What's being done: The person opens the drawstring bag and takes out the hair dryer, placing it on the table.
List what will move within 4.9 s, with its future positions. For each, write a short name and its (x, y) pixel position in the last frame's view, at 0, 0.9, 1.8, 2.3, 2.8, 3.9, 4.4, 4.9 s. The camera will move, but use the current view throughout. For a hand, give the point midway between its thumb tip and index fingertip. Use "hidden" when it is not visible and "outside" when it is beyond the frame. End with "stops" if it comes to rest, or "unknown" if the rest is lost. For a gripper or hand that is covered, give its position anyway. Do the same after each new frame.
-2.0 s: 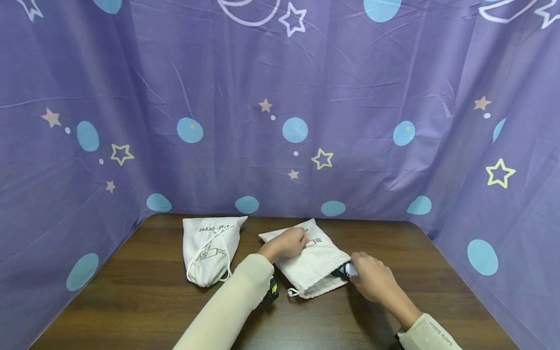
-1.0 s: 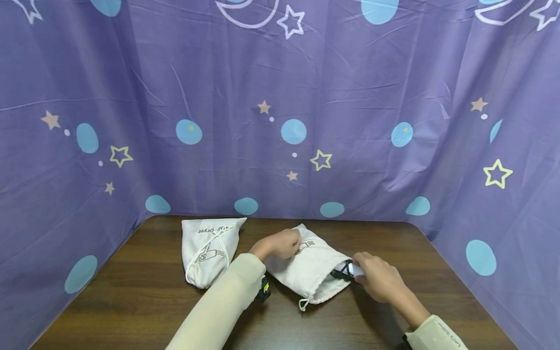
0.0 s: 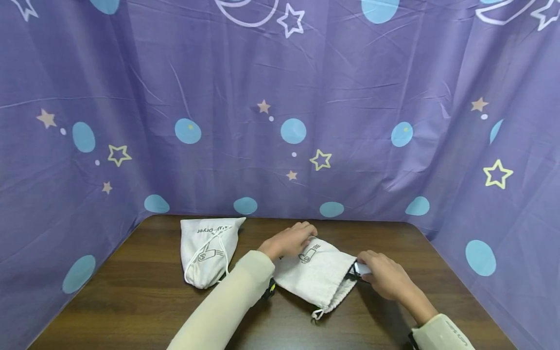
white cloth drawstring bag: (315, 271) (316, 272) (309, 270) (307, 268) (306, 269) (303, 268) stops
white hair dryer with black cord: (359, 269) (358, 269) (351, 267) (347, 266) (350, 265) (347, 264) stops
left hand: (307, 239) (307, 241) (297, 238) (292, 236) (293, 238) (286, 238) (278, 237) (293, 238)

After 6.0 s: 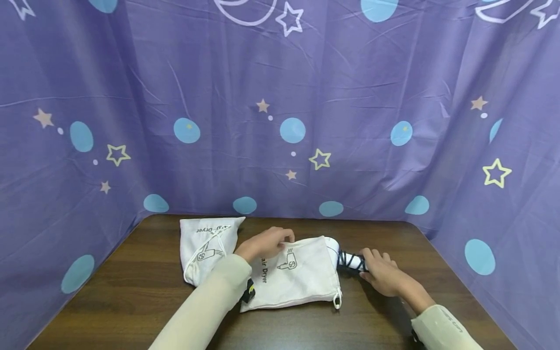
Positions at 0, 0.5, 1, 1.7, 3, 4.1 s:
white cloth drawstring bag: (293, 275) (291, 278) (291, 280) (291, 272) (281, 269) (276, 266)
left hand: (283, 244) (279, 247) (298, 255) (304, 295) (272, 300) (303, 287)

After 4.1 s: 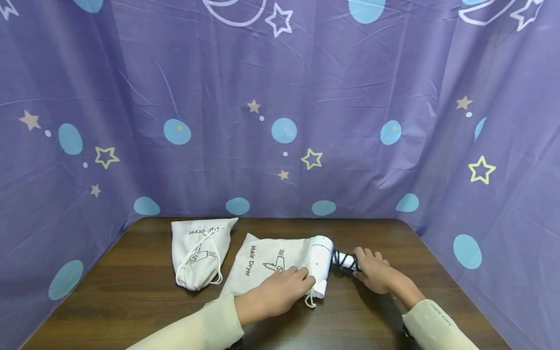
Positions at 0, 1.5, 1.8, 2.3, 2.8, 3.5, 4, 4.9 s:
white hair dryer with black cord: (334, 260) (353, 245) (358, 238) (369, 232) (384, 229) (388, 229) stops
left hand: (296, 286) (284, 284) (283, 284) (284, 284) stops
right hand: (347, 264) (370, 251) (377, 243) (390, 242) (402, 245) (404, 244) (403, 242) (376, 240)

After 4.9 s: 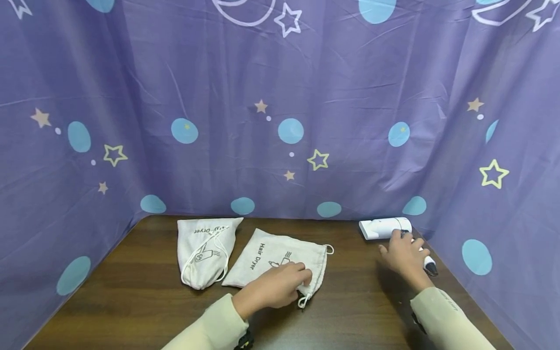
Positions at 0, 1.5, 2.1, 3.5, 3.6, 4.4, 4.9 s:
white cloth drawstring bag: (280, 260) (279, 261) (279, 261) (297, 267) (297, 267) (302, 266) (312, 266)
left hand: (292, 288) (293, 291) (293, 295) (260, 275) (260, 276) (265, 279) (274, 278)
right hand: (383, 243) (315, 244) (305, 253) (321, 255) (322, 255) (326, 255) (336, 256)

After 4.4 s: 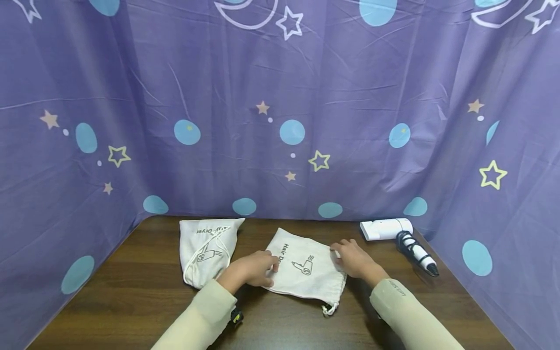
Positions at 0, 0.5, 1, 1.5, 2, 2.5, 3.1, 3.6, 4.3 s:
white cloth drawstring bag: (303, 266) (313, 266) (326, 265) (334, 265) (343, 264) (351, 263) (352, 262) stops
left hand: (266, 279) (275, 278) (289, 276) (297, 275) (306, 273) (315, 268) (313, 266) (292, 252) (253, 236)
right hand: (327, 255) (337, 257) (349, 258) (357, 258) (366, 258) (375, 257) stops

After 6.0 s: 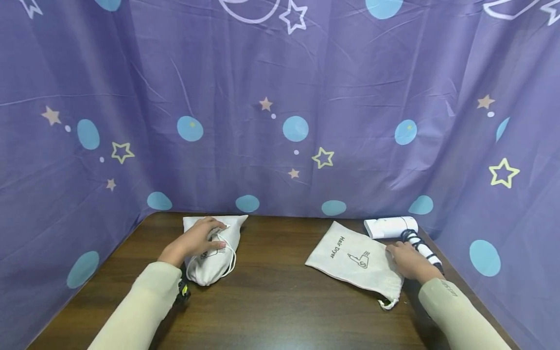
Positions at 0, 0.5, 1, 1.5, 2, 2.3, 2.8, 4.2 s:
white cloth drawstring bag: (212, 249) (219, 248) (237, 248) (252, 249) (264, 251) (269, 254) (275, 257) (285, 264)
left hand: (219, 236) (228, 236) (244, 238) (259, 239) (272, 241) (277, 243) (282, 247) (295, 254)

